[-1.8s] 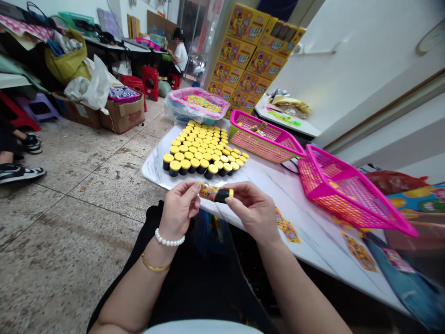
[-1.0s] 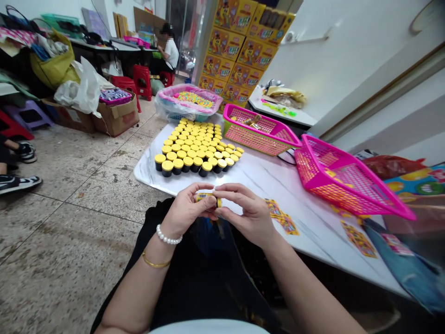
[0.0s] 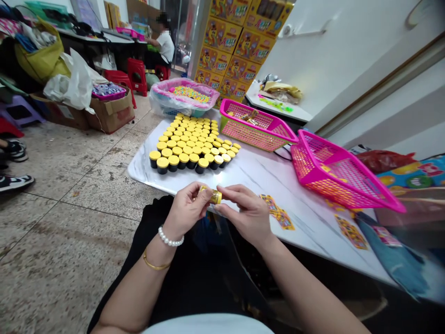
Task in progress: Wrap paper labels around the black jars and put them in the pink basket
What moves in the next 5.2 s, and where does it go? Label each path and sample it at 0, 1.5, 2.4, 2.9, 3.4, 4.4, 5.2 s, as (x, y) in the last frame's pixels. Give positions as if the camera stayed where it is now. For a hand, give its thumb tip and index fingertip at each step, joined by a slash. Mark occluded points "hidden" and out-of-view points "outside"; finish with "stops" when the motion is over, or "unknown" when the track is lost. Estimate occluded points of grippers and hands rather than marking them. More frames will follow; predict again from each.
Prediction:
black jar with yellow lid: (214, 197) (218, 205) hidden hidden hidden hidden hidden
yellow printed label: (209, 195) (214, 203) hidden hidden hidden hidden hidden
yellow printed label: hidden hidden (267, 202) (229, 205) (221, 198) (211, 192) (137, 173)
left hand: (212, 188)/(210, 195) (212, 185)/(215, 198) (232, 196)/(226, 197) (230, 199)/(226, 211) (209, 192)/(210, 207) (210, 196)/(210, 195) (135, 172)/(135, 178)
right hand: (216, 205)/(218, 189) (217, 211)/(215, 199) (270, 200)/(272, 205) (238, 208)/(237, 209) (222, 190)/(224, 207) (213, 193)/(219, 211) (165, 176)/(166, 179)

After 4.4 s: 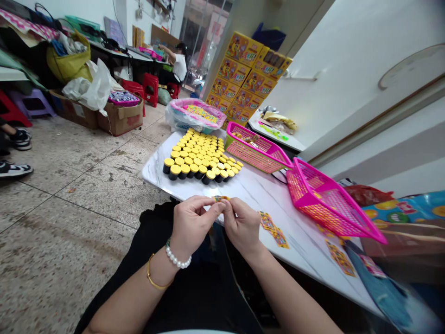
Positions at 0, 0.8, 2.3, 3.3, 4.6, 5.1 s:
black jar with yellow lid: (175, 172) (177, 178) (203, 198) (228, 211) (224, 204) hidden
yellow printed label: (221, 199) (158, 174) (190, 192) (223, 210) (221, 203) hidden
left hand: (222, 203)/(220, 202) (157, 172)/(154, 178) (206, 189)/(201, 191) (224, 215)/(232, 206) (220, 189)/(222, 200) (225, 196)/(223, 200)
right hand: (223, 201)/(225, 218) (178, 181)/(178, 184) (204, 207)/(205, 190) (231, 217)/(232, 209) (231, 204)/(227, 194) (266, 182)/(265, 183)

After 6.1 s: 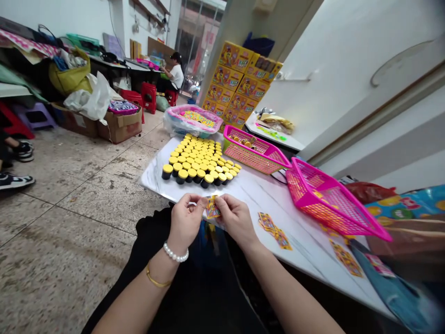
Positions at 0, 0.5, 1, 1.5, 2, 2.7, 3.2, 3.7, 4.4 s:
black jar with yellow lid: (168, 172) (168, 172) (168, 173) (190, 184) (192, 183) (199, 195) (221, 212) stops
yellow printed label: (212, 207) (193, 194) (154, 179) (177, 186) (179, 185) (188, 194) (215, 210) stops
left hand: (207, 197)/(204, 207) (191, 194)/(191, 194) (153, 179)/(151, 183) (177, 184)/(174, 187) (180, 184)/(176, 187) (198, 195)/(196, 191) (227, 208)/(223, 208) (226, 208)/(222, 206) (217, 196)/(213, 215)
right hand: (215, 197)/(216, 211) (200, 190)/(197, 202) (170, 175)/(169, 170) (187, 186)/(197, 181) (191, 182)/(201, 182) (199, 202)/(203, 191) (228, 218)/(225, 208) (222, 214)/(223, 212) (224, 211)/(226, 207)

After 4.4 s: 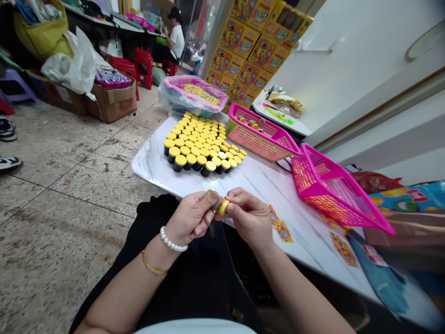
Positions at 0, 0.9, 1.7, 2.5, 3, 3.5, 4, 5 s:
black jar with yellow lid: (220, 206) (223, 202) (226, 196) hidden hidden hidden hidden hidden
yellow printed label: (215, 202) (220, 199) (224, 195) hidden hidden hidden hidden hidden
yellow printed label: hidden hidden hidden (272, 210) (258, 206) (217, 199) (213, 196) (206, 204)
left hand: (220, 189)/(213, 209) (227, 195)/(220, 214) (229, 197)/(233, 218) (231, 206)/(226, 203) (243, 208)/(236, 214) (220, 195)/(213, 199) (213, 193)/(202, 189) (205, 190)/(204, 184)
right hand: (227, 206)/(229, 201) (228, 209)/(229, 206) (228, 207)/(224, 202) (271, 197)/(268, 196) (260, 206)/(257, 204) (227, 202)/(220, 200) (216, 203)/(207, 201) (207, 198)/(207, 195)

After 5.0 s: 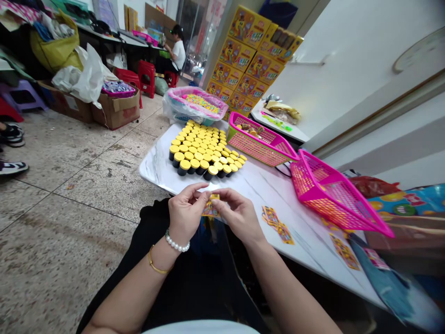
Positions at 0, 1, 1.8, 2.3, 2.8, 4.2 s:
black jar with yellow lid: (211, 173) (211, 173) (211, 173) (214, 177) (217, 183) (215, 189)
yellow printed label: (211, 205) (215, 193) (207, 186) (199, 185) (201, 184) (201, 188)
left hand: (209, 192)/(208, 186) (214, 196)/(212, 194) (208, 188)/(194, 188) (196, 182)/(192, 187) (200, 183)/(197, 188) (201, 182)/(201, 190)
right hand: (212, 200)/(211, 197) (218, 194)/(215, 199) (210, 186)/(209, 193) (213, 179)/(212, 174) (219, 185)/(222, 179) (213, 194)/(224, 185)

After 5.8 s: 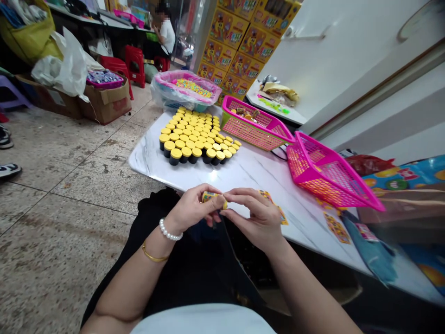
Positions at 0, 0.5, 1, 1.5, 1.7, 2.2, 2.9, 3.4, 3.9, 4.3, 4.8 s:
black jar with yellow lid: (218, 200) (215, 194) (218, 191) (220, 195) (215, 199) hidden hidden hidden hidden hidden hidden
yellow printed label: hidden hidden hidden hidden hidden hidden (265, 197) (216, 185) (211, 185) (206, 184) (205, 182)
left hand: (227, 196)/(221, 197) (222, 192)/(218, 194) (224, 197)/(221, 178) (217, 186)/(214, 196) (216, 182)/(211, 201) (234, 196)/(216, 183) (237, 195)/(229, 198) (220, 188)/(215, 192) (198, 180)/(198, 187) (197, 177)/(195, 181) (197, 180)/(194, 181)
right hand: (224, 207)/(223, 198) (217, 203)/(219, 192) (226, 191)/(221, 186) (227, 197)/(229, 192) (220, 201)/(221, 192) (256, 133)/(258, 132) (267, 192)/(267, 196) (221, 183)/(218, 185) (217, 179)/(215, 194) (211, 183)/(209, 187) (209, 182)/(208, 185)

